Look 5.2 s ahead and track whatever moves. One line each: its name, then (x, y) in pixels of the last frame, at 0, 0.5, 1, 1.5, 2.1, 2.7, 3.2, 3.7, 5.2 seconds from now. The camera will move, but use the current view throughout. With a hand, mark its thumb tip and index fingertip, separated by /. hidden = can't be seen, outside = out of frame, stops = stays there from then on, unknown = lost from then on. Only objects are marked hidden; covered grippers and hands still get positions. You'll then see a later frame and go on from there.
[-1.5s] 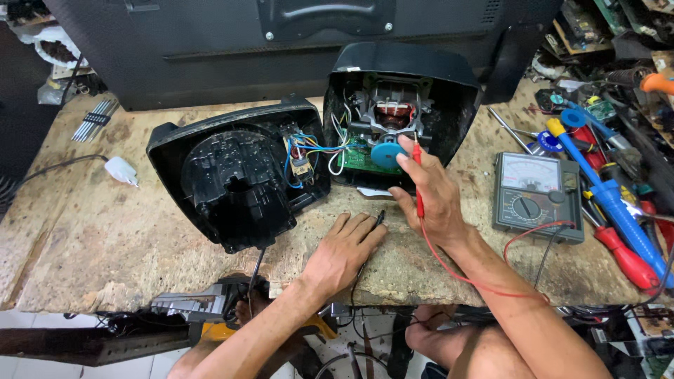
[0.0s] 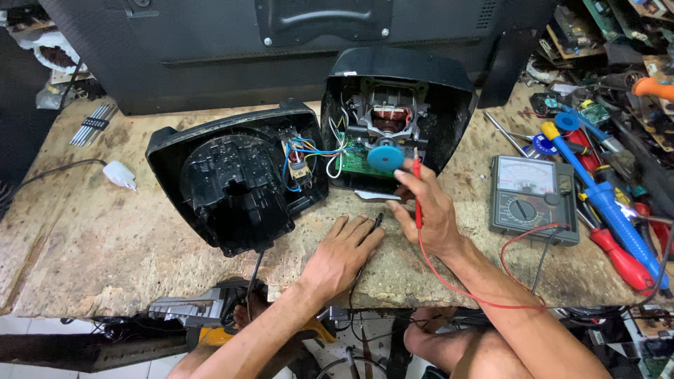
red multimeter probe: (417, 192) (421, 187) (418, 190) (418, 193) (419, 191) (388, 206) (386, 208) (387, 205) (392, 205)
right hand: (389, 201)/(396, 172) (391, 196)/(399, 167) (388, 199)/(397, 169) (392, 202)/(396, 174) (392, 201)/(397, 172) (372, 216)/(363, 195) (372, 215)/(364, 205) (377, 211)/(367, 202) (381, 209)/(372, 199)

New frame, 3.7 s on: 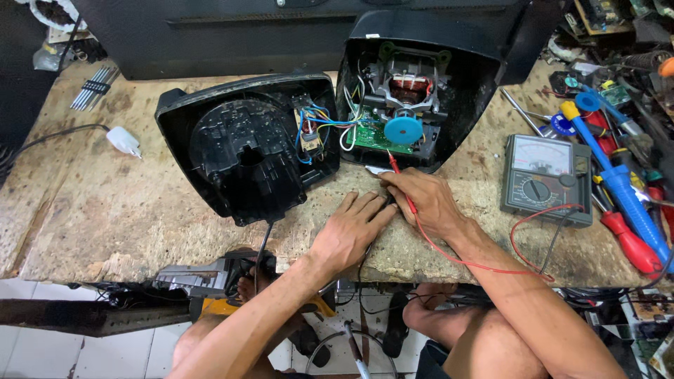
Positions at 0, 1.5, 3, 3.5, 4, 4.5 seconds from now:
right hand: (391, 188)/(381, 178) (395, 186)/(387, 175) (400, 181)/(389, 166) (399, 181)/(386, 166) (397, 179)/(386, 165) (389, 187)/(382, 176)

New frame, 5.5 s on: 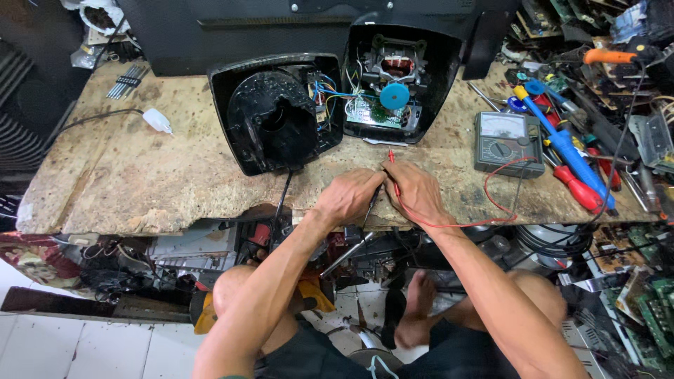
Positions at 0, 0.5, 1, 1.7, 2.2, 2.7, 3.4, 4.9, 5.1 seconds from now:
red multimeter probe: (394, 173) (394, 169) (404, 163) (404, 165) (394, 166) (393, 163) (386, 153) stops
black multimeter probe: (376, 194) (376, 182) (392, 182) (394, 186) (385, 192) (386, 198) stops
left hand: (368, 191)/(384, 181) (377, 184)/(385, 176) (376, 178)/(388, 165) (225, 269)/(231, 252) (325, 349)/(313, 342) (203, 257)/(223, 252) (208, 153)/(182, 147) (340, 214)/(331, 198) (387, 201)/(388, 169)
right hand: (390, 180)/(382, 167) (389, 175)/(383, 162) (397, 166)/(390, 159) (388, 178)/(393, 166) (380, 182)/(385, 165) (382, 182)/(383, 162) (395, 169)/(376, 156) (379, 168)/(377, 152) (377, 171)/(374, 153)

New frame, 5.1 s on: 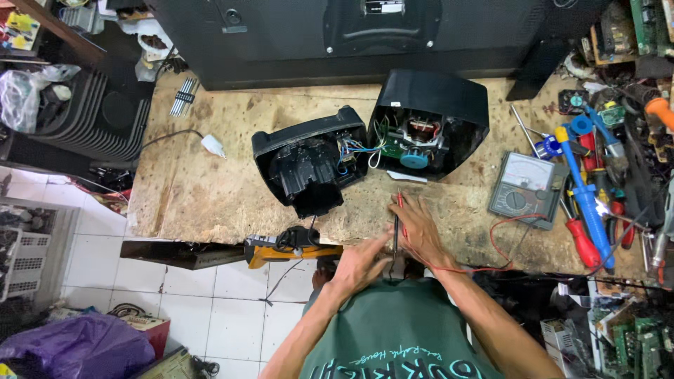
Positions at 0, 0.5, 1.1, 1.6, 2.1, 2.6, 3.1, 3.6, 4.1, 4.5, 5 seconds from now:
red multimeter probe: (401, 211) (407, 227) (401, 175) (369, 145) stops
black multimeter probe: (396, 233) (376, 229) (308, 152) stops
left hand: (389, 260)/(393, 235) (377, 246)/(385, 238) (318, 152)/(317, 140) (320, 154)/(318, 143) stops
right hand: (387, 226)/(388, 206) (397, 231)/(397, 209) (383, 176)/(379, 168) (360, 140)/(357, 135) stops

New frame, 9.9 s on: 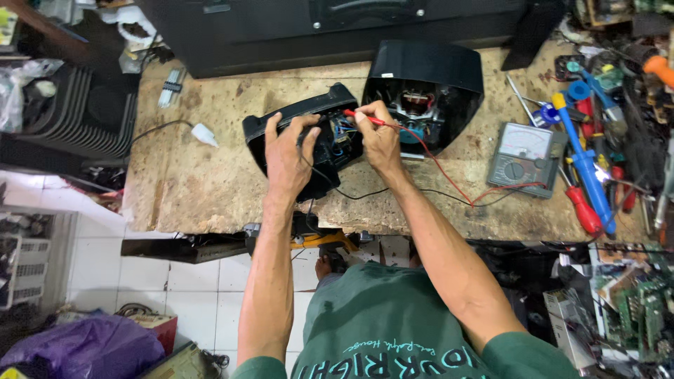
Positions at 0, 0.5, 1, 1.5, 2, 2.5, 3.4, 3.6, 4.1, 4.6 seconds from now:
red multimeter probe: (365, 118) (365, 117) (364, 117) (365, 118) (364, 118) (365, 119) (397, 140) (433, 161) (462, 177) (457, 155)
right hand: (358, 112)/(355, 109) (358, 113)/(355, 109) (357, 113)/(354, 109) (357, 114)/(354, 110) (358, 113)/(355, 111) (359, 114)/(356, 110) (386, 141)/(379, 129) (423, 162)/(414, 153) (451, 168)/(441, 162) (445, 139)/(437, 129)

